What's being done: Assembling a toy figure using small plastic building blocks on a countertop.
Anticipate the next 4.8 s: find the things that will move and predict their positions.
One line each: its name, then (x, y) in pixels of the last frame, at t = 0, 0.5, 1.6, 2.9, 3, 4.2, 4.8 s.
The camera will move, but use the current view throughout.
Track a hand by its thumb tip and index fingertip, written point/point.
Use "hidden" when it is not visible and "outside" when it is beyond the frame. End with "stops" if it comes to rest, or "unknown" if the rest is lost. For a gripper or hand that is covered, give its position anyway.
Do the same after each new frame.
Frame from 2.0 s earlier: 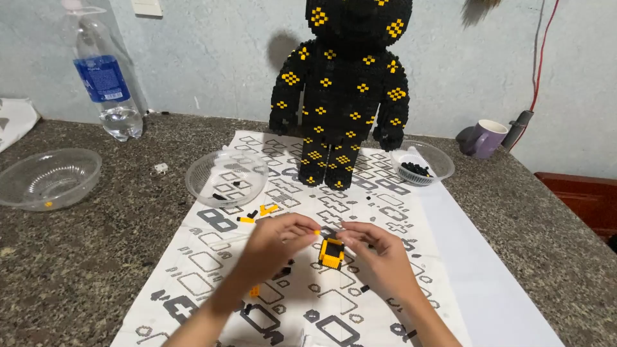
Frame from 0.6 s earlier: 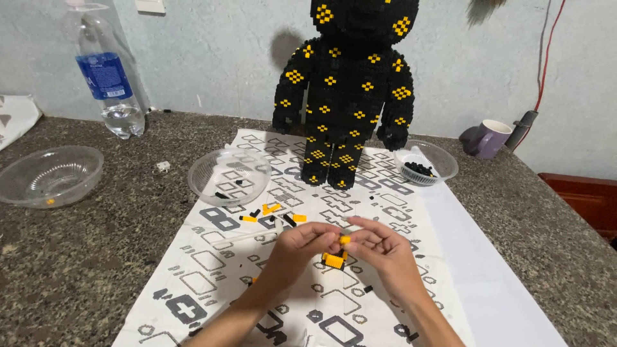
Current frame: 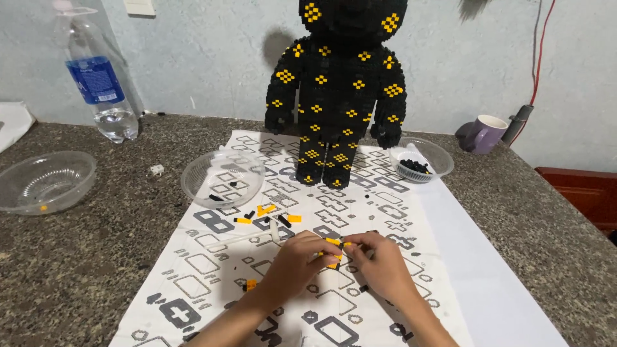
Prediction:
small white plastic hammer: (274, 230) (274, 230) (274, 232) (333, 248) (335, 248) hidden hidden
small yellow brick: (347, 244) (345, 244) (349, 235) hidden hidden (331, 244) (331, 246)
left hand: (337, 260)/(337, 254) (336, 264)/(338, 257) (275, 230)/(272, 217) (322, 250)/(326, 249) (322, 252)/(326, 249) (324, 245)/(328, 234) (325, 244)/(331, 240)
right hand: (349, 247)/(346, 243) (347, 248)/(343, 242) (355, 245)/(345, 238) (333, 269)/(329, 240) (331, 268)/(328, 239) (337, 251)/(335, 230) (337, 247)/(330, 240)

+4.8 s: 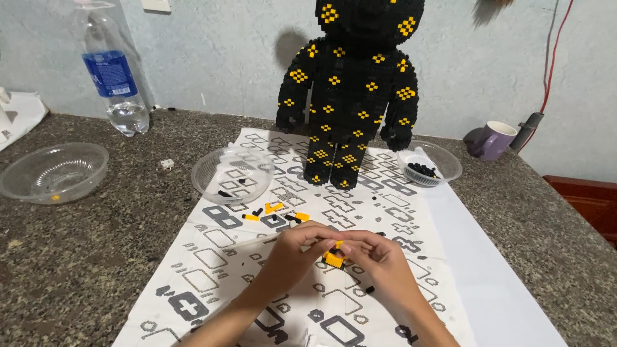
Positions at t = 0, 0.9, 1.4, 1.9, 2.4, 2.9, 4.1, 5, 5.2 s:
small yellow brick: (338, 245) (337, 254) (339, 258) (340, 263) hidden hidden hidden hidden hidden
left hand: (332, 243)/(338, 239) (337, 260)/(347, 242) (337, 264)/(347, 257) (338, 267)/(344, 263) (321, 235)/(319, 229) (322, 234)/(325, 227) (329, 262)/(328, 258) (325, 263)/(325, 262) (324, 260)/(327, 259)
right hand: (345, 246)/(337, 239) (348, 251)/(341, 241) (350, 260)/(339, 239) (349, 267)/(338, 238) (368, 238)/(362, 231) (340, 270)/(339, 238) (337, 271)/(336, 228) stops

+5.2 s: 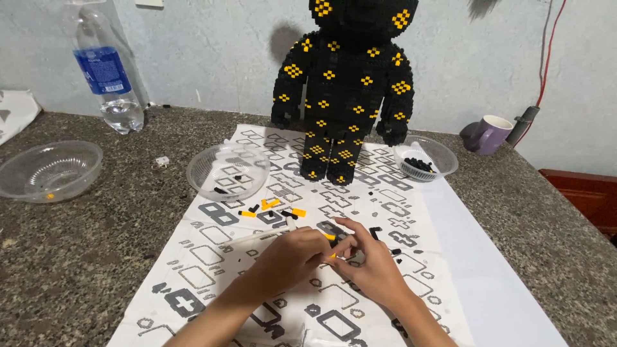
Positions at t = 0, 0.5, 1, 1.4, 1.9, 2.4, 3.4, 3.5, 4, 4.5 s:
small white plastic hammer: (285, 227) (288, 230) (332, 242) (330, 243) (336, 247) (327, 240) (288, 226) (289, 225) hidden hidden
yellow and black block assembly: (333, 244) (325, 250) stops
left hand: (320, 256)/(323, 254) (285, 230)/(284, 219) (323, 243)/(322, 240) (321, 247)/(323, 242) (324, 251)/(326, 249) (315, 242)/(320, 242) (283, 230)/(284, 223) (278, 227)/(282, 221) (296, 226)/(295, 224) (297, 233)/(297, 230)
right hand: (332, 264)/(335, 222) (333, 266)/(332, 226) (330, 265)/(330, 225) (331, 265)/(331, 228) (333, 265)/(330, 228) (331, 266)/(331, 230) (366, 240)/(365, 221) (366, 241)/(363, 223) (364, 244)/(360, 223) (360, 239)/(357, 216)

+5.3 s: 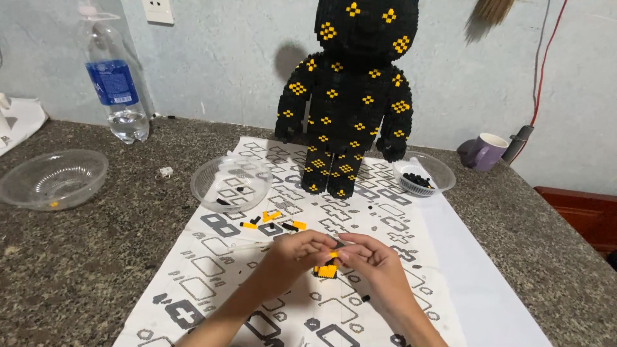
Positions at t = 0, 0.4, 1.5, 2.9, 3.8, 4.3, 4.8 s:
small white plastic hammer: (258, 245) (258, 245) (258, 245) (258, 245) (258, 245) (258, 245) (294, 243)
tiny yellow brick: (334, 254) (335, 253) (320, 251) hidden hidden hidden hidden
left hand: (327, 255)/(332, 247) (327, 252)/(330, 248) (318, 255)/(324, 252) (322, 273)/(320, 268) (320, 273)/(318, 271) (319, 267)/(324, 265) (288, 247)/(288, 239)
right hand: (346, 255)/(340, 238) (348, 254)/(342, 237) (330, 276)/(330, 249) (327, 279)/(326, 244) (326, 283)/(324, 245) (323, 278)/(325, 245) (330, 283)/(328, 245)

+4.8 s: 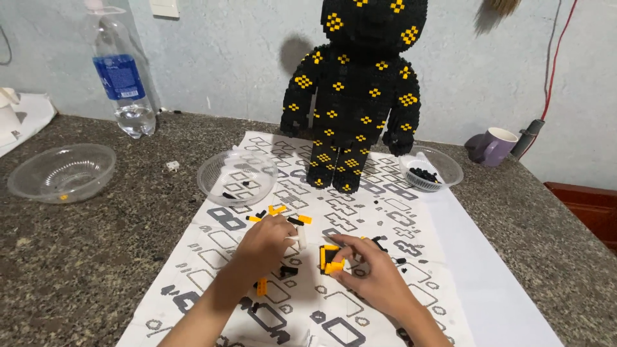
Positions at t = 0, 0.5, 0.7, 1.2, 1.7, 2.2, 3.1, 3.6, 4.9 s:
small white plastic hammer: (299, 237) (330, 248) (332, 254) (342, 246) (352, 244) (341, 252) (348, 246) (343, 252) (336, 255)
left hand: (293, 241)/(293, 233) (329, 253)/(326, 251) (325, 259)/(322, 257) (329, 251)/(330, 250) (332, 251)/(337, 246) (325, 258)/(329, 258) (331, 251)/(331, 250) (325, 261)/(330, 255) (324, 259)/(327, 254)

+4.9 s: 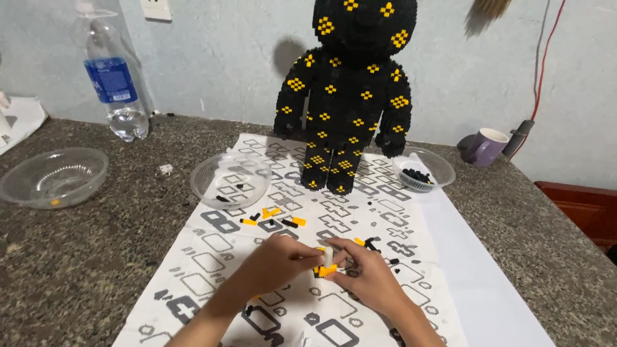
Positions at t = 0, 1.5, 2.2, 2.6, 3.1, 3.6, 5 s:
small white plastic hammer: (327, 256) hidden hidden hidden hidden hidden (287, 228)
narrow yellow brick: (360, 242) (356, 245) (335, 253) (336, 253) (339, 255) (339, 252) (359, 246)
left hand: (318, 261)/(322, 256) (298, 234)/(299, 228) (335, 259)/(337, 250) (330, 253)/(337, 248) (333, 255)/(334, 254) (336, 254)/(336, 249) (261, 227)/(270, 212)
right hand: (330, 281)/(329, 246) (353, 251)/(348, 237) (345, 253)/(348, 223) (346, 251)/(341, 236) (350, 256)/(342, 239) (352, 252)/(344, 237) (359, 252)/(357, 239)

